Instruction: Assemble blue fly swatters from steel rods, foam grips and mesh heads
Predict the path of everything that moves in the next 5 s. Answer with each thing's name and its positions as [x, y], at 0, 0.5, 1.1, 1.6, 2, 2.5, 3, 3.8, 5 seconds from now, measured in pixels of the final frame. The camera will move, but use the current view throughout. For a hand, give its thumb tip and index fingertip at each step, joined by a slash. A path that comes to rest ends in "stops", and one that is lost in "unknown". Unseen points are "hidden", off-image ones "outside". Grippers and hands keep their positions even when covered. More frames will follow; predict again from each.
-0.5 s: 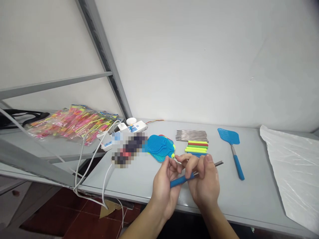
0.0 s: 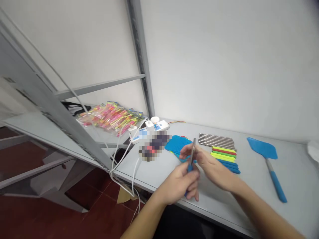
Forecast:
steel rod with blue foam grip: [190, 166] [167, 162] [169, 160] [218, 131] [231, 138] [237, 166] [236, 167] [235, 164] [241, 159]
blue mesh swatter head: [178, 145] [179, 147] [183, 150] [231, 142] [243, 163] [268, 140] [257, 145] [254, 144] [254, 127]
left hand: [200, 170]/[198, 178] [168, 154]/[173, 163] [170, 150]/[174, 159] [239, 130]/[225, 130] [250, 141]/[239, 142] [241, 162]/[248, 175] [239, 163]/[244, 176] [235, 160]/[246, 174] [246, 150]/[252, 163]
right hand: [195, 149]/[183, 154] [179, 155]/[176, 150] [198, 154]/[193, 154] [243, 166]/[239, 165] [253, 145]/[240, 146] [285, 132]/[291, 148] [274, 136]/[278, 150] [272, 136]/[266, 142] [269, 133]/[274, 143]

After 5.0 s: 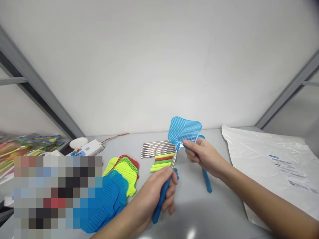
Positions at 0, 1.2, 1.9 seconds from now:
steel rod with blue foam grip: [167, 181] [191, 214] outside
blue mesh swatter head: [184, 131] [263, 148] outside
left hand: [172, 166]/[177, 181] [188, 229]/[185, 236] outside
right hand: [185, 142]/[192, 150] [236, 166]/[225, 174] [313, 199]/[283, 208]

